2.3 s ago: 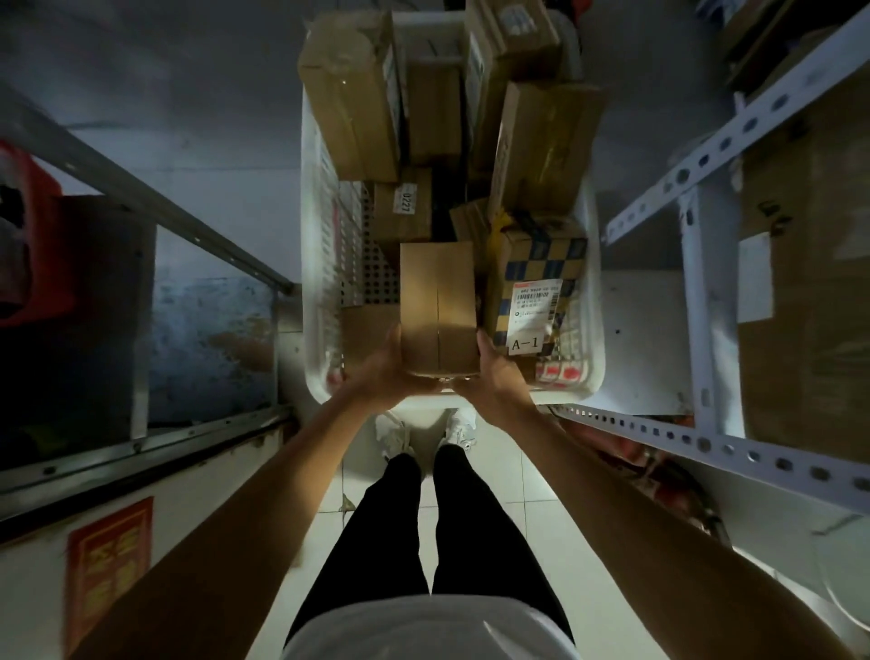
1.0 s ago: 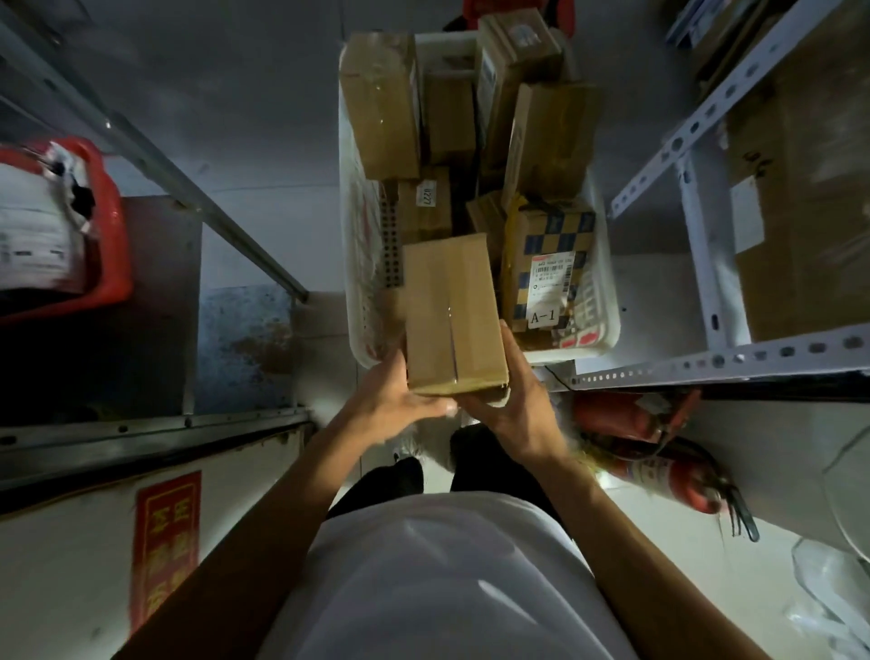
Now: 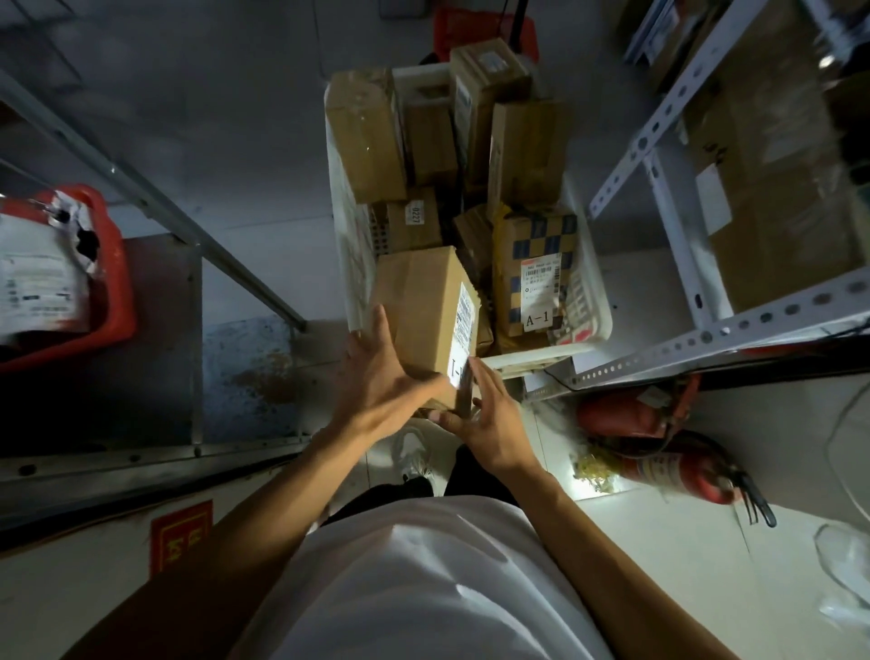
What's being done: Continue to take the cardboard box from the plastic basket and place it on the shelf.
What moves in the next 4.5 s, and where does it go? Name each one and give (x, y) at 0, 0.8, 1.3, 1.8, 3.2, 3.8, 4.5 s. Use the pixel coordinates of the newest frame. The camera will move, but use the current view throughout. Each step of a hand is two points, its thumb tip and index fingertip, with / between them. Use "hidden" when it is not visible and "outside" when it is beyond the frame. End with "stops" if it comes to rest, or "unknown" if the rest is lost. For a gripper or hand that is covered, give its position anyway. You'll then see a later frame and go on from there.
plain brown cardboard box labeled A-1: (426, 324) (409, 361) (414, 355) (404, 361) (663, 556) hidden hidden
left hand: (454, 377)/(380, 300) (424, 415)/(363, 321) (420, 337)/(365, 286) (398, 356)/(337, 328) (587, 589)/(592, 494) outside unknown
right hand: (432, 414)/(458, 360) (423, 406)/(461, 375) (442, 376)/(455, 385) (430, 373)/(451, 346) (604, 583)/(646, 559) outside unknown

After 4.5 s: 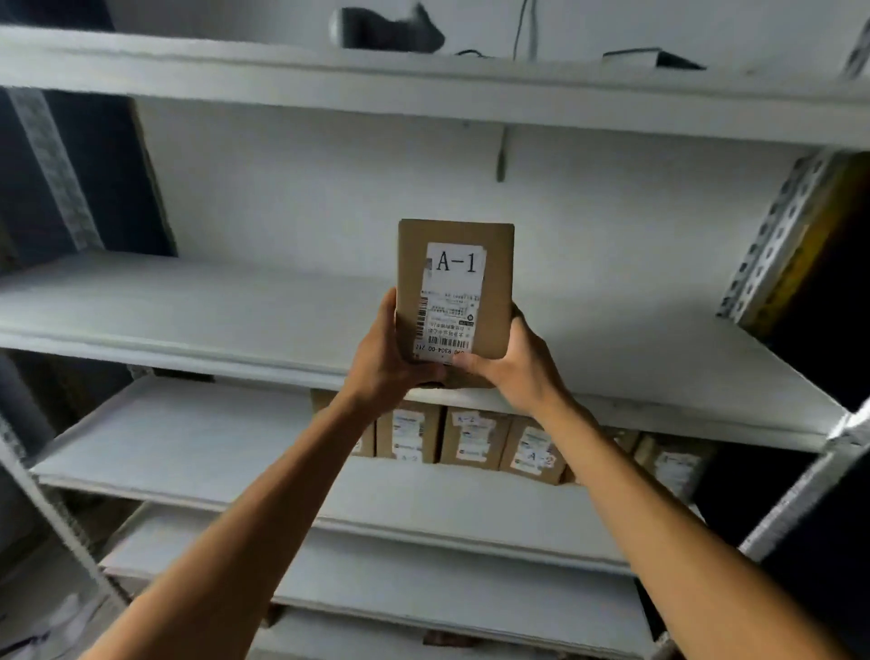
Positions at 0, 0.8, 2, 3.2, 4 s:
plain brown cardboard box labeled A-1: (454, 299) (753, 308) (794, 302) hidden hidden
left hand: (442, 375)/(414, 295) (704, 354)/(683, 295) (662, 377)/(631, 340) unknown
right hand: (446, 356)/(483, 308) (730, 359)/(766, 334) (699, 375)/(705, 349) unknown

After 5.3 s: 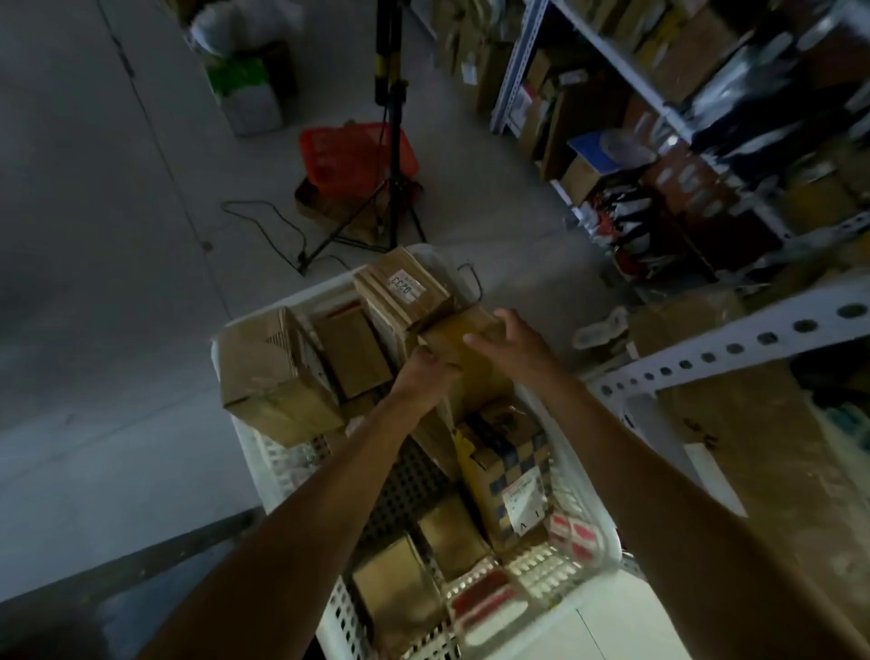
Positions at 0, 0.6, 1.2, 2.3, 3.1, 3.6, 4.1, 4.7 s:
narrow taped cardboard box with torn A-2 label: (466, 357) (460, 457) outside hidden outside outside outside outside
left hand: (458, 369)/(447, 359) (443, 485)/(431, 470) outside outside outside outside outside outside
right hand: (466, 334)/(492, 311) (490, 507)/(506, 444) outside outside outside outside outside outside

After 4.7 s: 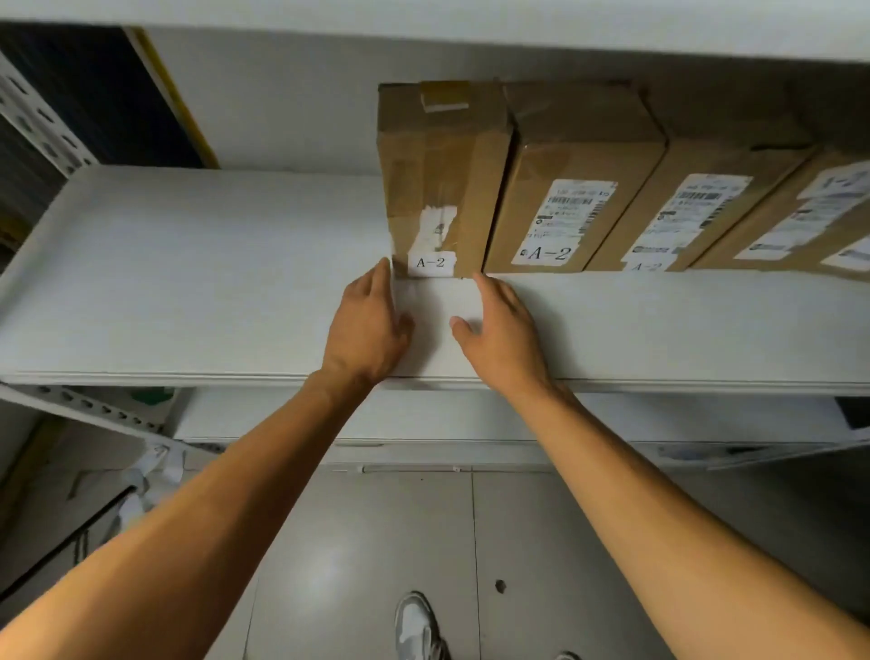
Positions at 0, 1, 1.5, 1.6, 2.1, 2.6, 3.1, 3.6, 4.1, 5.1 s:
left hand: (409, 312)/(386, 262) outside unknown
right hand: (455, 319)/(476, 275) outside unknown

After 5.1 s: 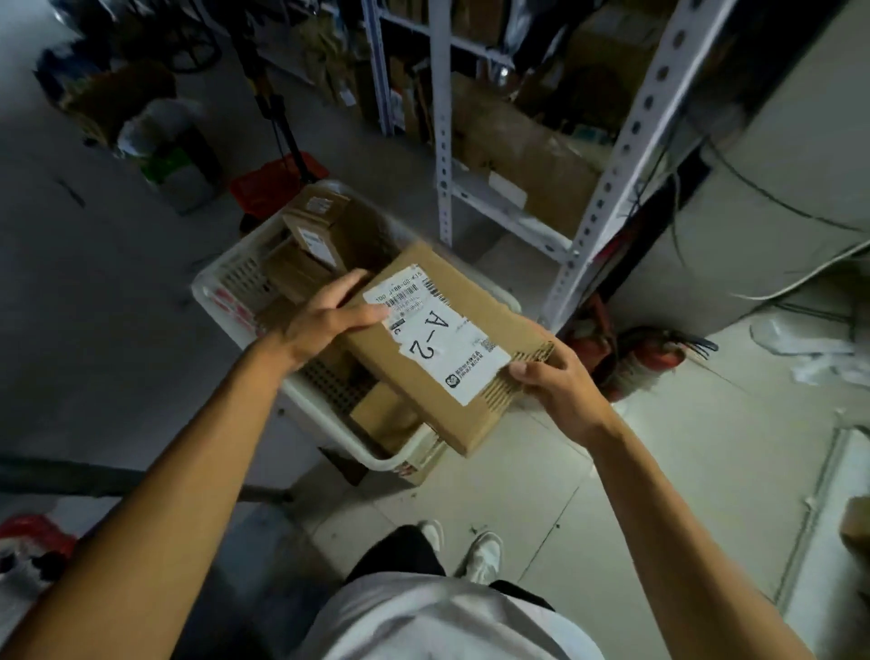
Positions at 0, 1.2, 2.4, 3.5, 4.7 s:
wide cardboard box with large A-2 shipping label: (442, 346) outside outside outside hidden
left hand: (389, 309)/(387, 279) outside outside outside unknown
right hand: (506, 369)/(496, 323) outside outside outside unknown

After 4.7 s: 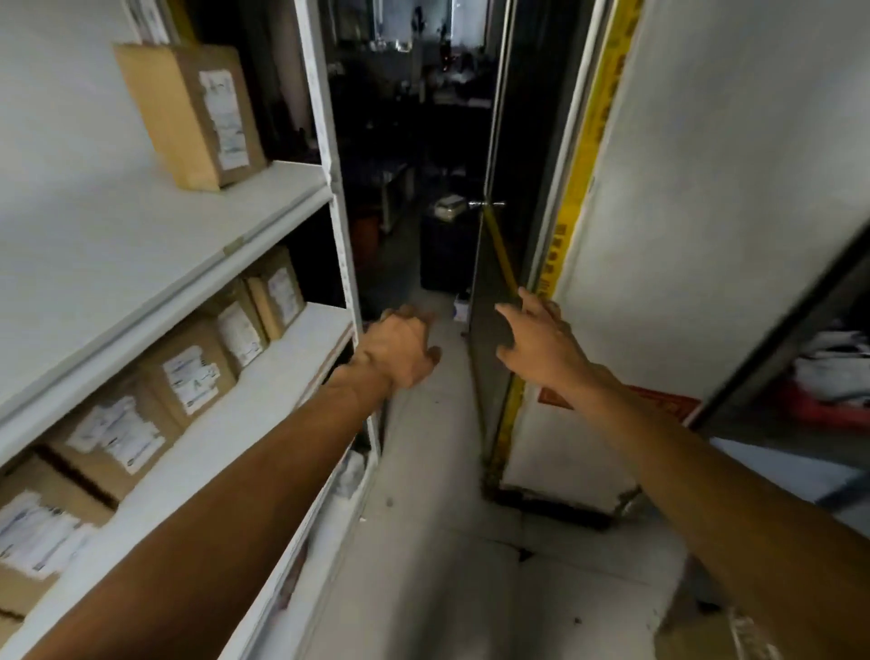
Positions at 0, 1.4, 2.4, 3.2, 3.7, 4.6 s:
left hand: (437, 346)/(432, 321) outside outside outside outside (566, 609)/outside
right hand: (497, 345)/(499, 298) outside outside outside outside (546, 645)/outside

